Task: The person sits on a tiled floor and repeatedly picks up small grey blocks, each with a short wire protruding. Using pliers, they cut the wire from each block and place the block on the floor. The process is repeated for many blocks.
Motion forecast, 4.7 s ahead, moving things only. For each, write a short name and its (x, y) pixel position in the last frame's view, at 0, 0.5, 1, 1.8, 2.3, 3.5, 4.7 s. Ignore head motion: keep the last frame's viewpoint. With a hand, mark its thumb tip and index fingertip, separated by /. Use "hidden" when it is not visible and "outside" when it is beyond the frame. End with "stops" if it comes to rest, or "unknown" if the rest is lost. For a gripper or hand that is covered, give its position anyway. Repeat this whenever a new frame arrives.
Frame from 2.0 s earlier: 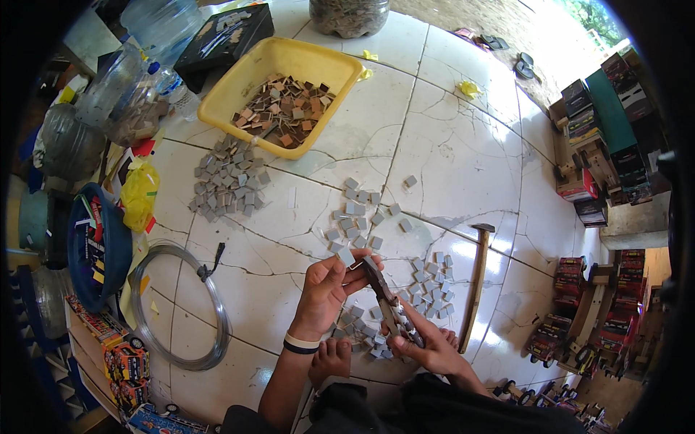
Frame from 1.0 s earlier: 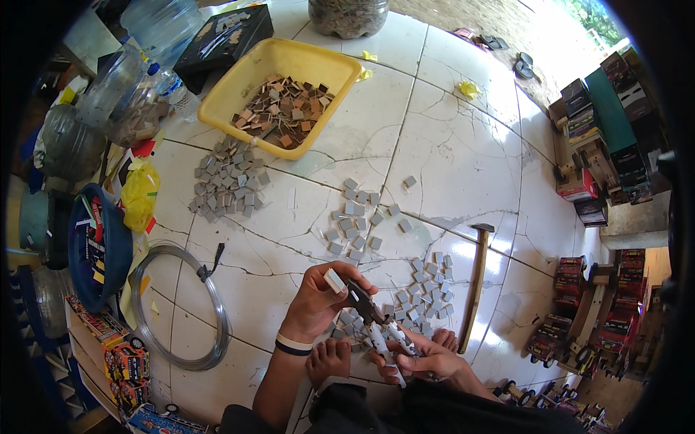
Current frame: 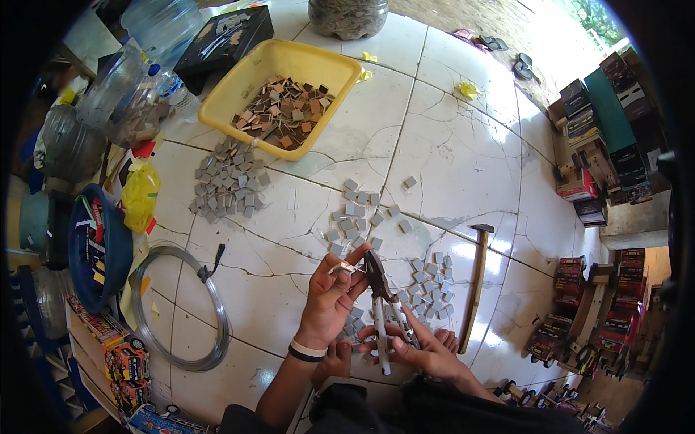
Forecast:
metal cutting pliers: (384, 301) (383, 301) (382, 302) (442, 274) (447, 272) (394, 298) (393, 296)
small grey block with wire: (340, 268) (346, 272) (344, 273) (333, 222) (327, 197) stops
small grey block with wire: (417, 265) (417, 265) (417, 265) (417, 265) (405, 254) (358, 263) (341, 255)
left hand: (344, 273)/(342, 271) (352, 277)/(344, 278) (351, 280)/(342, 278) (366, 235)/(361, 218) (397, 265)/(409, 247) (356, 270)/(365, 255) (346, 259)/(349, 254)
right hand: (393, 341)/(385, 301) (394, 343)/(386, 306) (388, 342)/(385, 309) (425, 302)/(424, 294) (432, 302)/(436, 284) (393, 333)/(396, 297) (397, 332)/(396, 286)

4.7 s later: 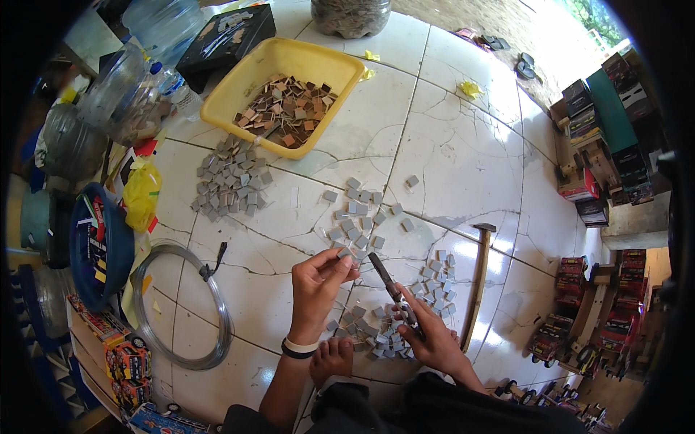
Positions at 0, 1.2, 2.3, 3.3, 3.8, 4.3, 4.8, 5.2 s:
metal cutting pliers: (395, 295) (397, 295) (388, 306) (382, 302) (384, 308) (396, 292) stops
small grey block with wire: (344, 254) (346, 255) (351, 262) (356, 251) (370, 250) (359, 242) (367, 257) (364, 259)
left hand: (348, 258)/(351, 253) (350, 258)/(353, 260) (358, 275)/(380, 263) (346, 256)/(360, 247) (364, 252)/(368, 245) (356, 249)/(364, 240) (369, 265)/(368, 251) (367, 267)/(366, 253)
right hand: (399, 331)/(399, 284) (396, 331)/(402, 283) (391, 349)/(379, 335) (391, 348)/(387, 307) (394, 347)/(381, 339) (401, 332)/(392, 295) stops

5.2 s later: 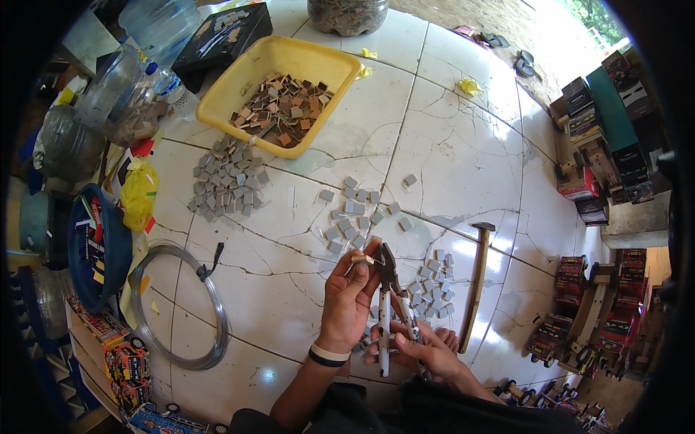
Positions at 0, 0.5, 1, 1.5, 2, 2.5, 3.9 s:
metal cutting pliers: (393, 292) (389, 292) (401, 287) (417, 287) (455, 273) (488, 256) (498, 235)
small grey block with wire: (361, 259) (358, 260) (368, 255) (359, 222) hidden hidden hidden
small grey block with wire: hidden hidden hidden hidden hidden (380, 296) (373, 258)
left hand: (364, 267)/(363, 253) (365, 270)/(361, 253) (368, 261)/(369, 250) (367, 226)/(362, 216) (379, 316)/(391, 299) (371, 295)/(375, 285) (362, 286)/(378, 260)
right hand: (394, 336)/(391, 299) (383, 337)/(367, 330) (384, 324)/(387, 320) (410, 314)/(413, 297) (446, 299)/(443, 284) (482, 298)/(477, 270) (502, 273)/(488, 246)

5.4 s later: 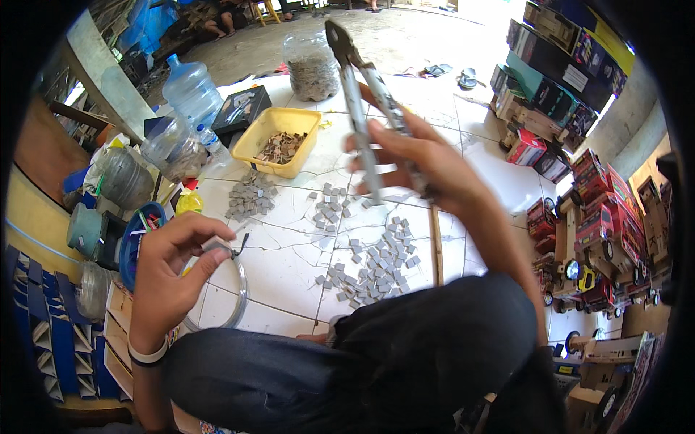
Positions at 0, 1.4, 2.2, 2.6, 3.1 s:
metal cutting pliers: (367, 95) (363, 290) (356, 291) (352, 289) (365, 286)
small grey block with wire: (215, 246) (325, 255) (322, 257) (322, 251) (312, 245)
left hand: (221, 261)/(226, 238) (329, 256)/(330, 245) (323, 259)/(326, 247) (320, 253)/(318, 243) (314, 246)/(315, 242)
right hand: (369, 123)/(357, 99) (367, 324)/(368, 282) (359, 326)/(361, 281) (358, 329)/(357, 276) (370, 320)/(366, 273)

